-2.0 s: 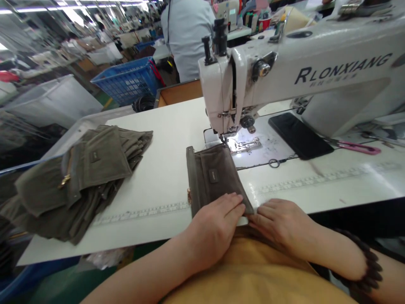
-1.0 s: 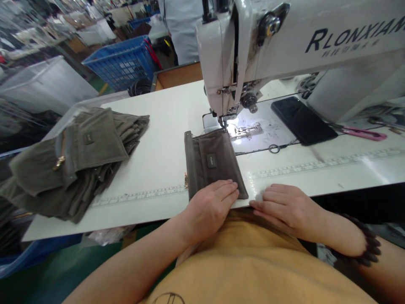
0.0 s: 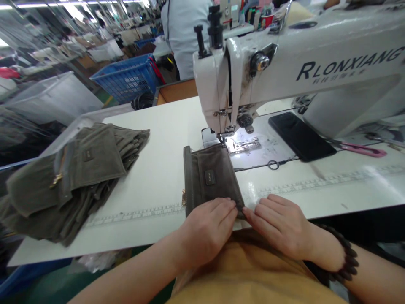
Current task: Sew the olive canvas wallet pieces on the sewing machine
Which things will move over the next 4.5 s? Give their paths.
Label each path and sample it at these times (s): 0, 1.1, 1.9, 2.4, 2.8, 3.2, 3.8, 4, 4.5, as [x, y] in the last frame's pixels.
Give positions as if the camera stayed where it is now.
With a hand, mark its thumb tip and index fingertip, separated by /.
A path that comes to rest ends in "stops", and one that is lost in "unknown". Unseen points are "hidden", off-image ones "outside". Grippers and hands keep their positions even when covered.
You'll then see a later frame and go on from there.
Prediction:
olive canvas zippered wallet piece: [212, 182] [214, 183] [208, 162] [206, 145] [203, 139] [204, 139] [203, 139] [202, 138] [199, 133]
left hand: [235, 220]/[239, 211] [202, 182]/[200, 172] [197, 164]/[199, 156] [195, 149]/[197, 144] [209, 152]/[212, 151] [219, 160]/[224, 159] [219, 161]/[223, 159] [219, 158]/[223, 157] [218, 150]/[221, 149]
right hand: [253, 220]/[247, 218] [259, 221]/[245, 223] [243, 187]/[241, 194] [233, 164]/[231, 168] [233, 163]/[227, 160] [240, 159]/[229, 160] [238, 165]/[227, 159] stops

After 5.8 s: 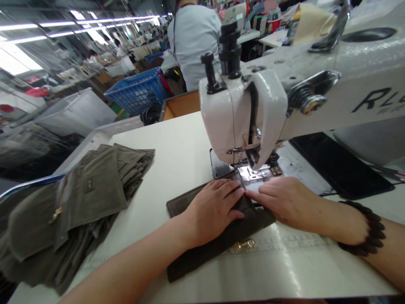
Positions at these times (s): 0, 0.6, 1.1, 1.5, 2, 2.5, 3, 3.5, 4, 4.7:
olive canvas zippered wallet piece: [215, 218] [215, 212] [209, 205] [207, 206] [206, 204] [206, 200] [205, 187] [204, 178] [204, 178] [202, 174]
left hand: [245, 215]/[243, 191] [242, 210]/[241, 189] [244, 228]/[243, 206] [243, 223]/[243, 202] [237, 223]/[246, 206] [239, 218]/[246, 204] [234, 199]/[241, 190] [232, 191]/[238, 187] [232, 189]/[239, 184] [219, 186]/[237, 179]
right hand: [263, 199]/[249, 196] [262, 202]/[244, 194] [272, 220]/[256, 208] [263, 216]/[249, 206] [266, 223]/[250, 213] [264, 217]/[253, 215] [257, 198]/[247, 193] [261, 182]/[250, 186] [256, 179]/[249, 178] [253, 182]/[249, 175]

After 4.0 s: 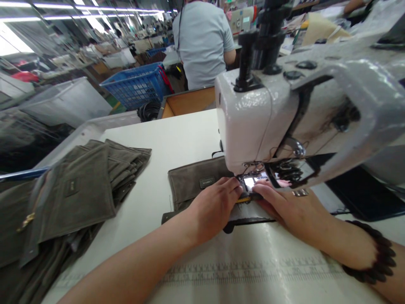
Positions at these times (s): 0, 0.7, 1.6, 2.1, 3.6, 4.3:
olive canvas zippered wallet piece: [206, 186] [204, 181] [206, 184] [207, 184] [204, 175] [206, 176]
left hand: [236, 200]/[244, 195] [222, 196]/[243, 189] [232, 201]/[240, 194] [238, 203]/[237, 202] [236, 191]/[237, 186] [235, 194]/[236, 192]
right hand: [266, 192]/[257, 190] [260, 194]/[255, 185] [260, 195]/[254, 195] [270, 199]/[256, 201] [268, 189]/[250, 183] [266, 190]/[251, 187]

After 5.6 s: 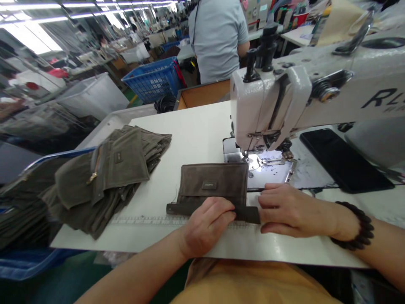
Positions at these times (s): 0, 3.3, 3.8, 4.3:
olive canvas zippered wallet piece: [212, 192] [198, 120] stops
olive canvas zippered wallet piece: [103, 169] [103, 167] [6, 166] [218, 261]
left hand: [229, 220]/[237, 217] [101, 168]/[81, 158] outside outside/[205, 233]
right hand: [262, 229]/[260, 221] [267, 192]/[257, 187] unknown

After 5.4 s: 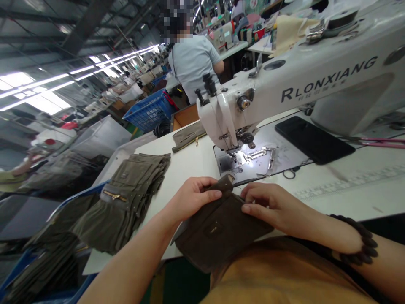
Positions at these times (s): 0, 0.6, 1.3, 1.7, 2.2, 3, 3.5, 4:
olive canvas zippered wallet piece: [220, 225] [220, 227] [218, 228] [217, 228] [214, 226] [212, 225] [208, 221] [211, 213]
left hand: [226, 194]/[224, 191] [225, 192]/[224, 192] [224, 191]/[221, 196] [222, 193]/[221, 195] [220, 191]/[219, 192] [220, 188]/[217, 191] [216, 184]/[214, 188] [221, 178]/[221, 182]
right hand: [241, 207]/[252, 214] [241, 210]/[261, 217] [239, 212]/[257, 220] [239, 213]/[257, 219] [235, 210]/[251, 215] [234, 207]/[248, 211] [250, 202]/[225, 207] [244, 196]/[241, 201]

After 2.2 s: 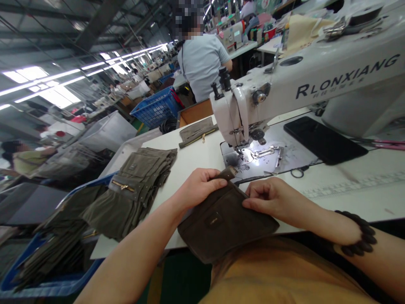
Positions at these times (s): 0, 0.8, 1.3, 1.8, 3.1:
olive canvas zippered wallet piece: [221, 217] [220, 217] [215, 213] [218, 206] [225, 175]
left hand: [229, 184]/[226, 186] [228, 182]/[225, 184] [224, 178]/[222, 182] [229, 173]/[227, 177] [235, 153]/[237, 144]
right hand: [242, 204]/[258, 209] [242, 200]/[255, 205] [257, 197]/[233, 200] [252, 191]/[248, 196] [250, 167]/[248, 170]

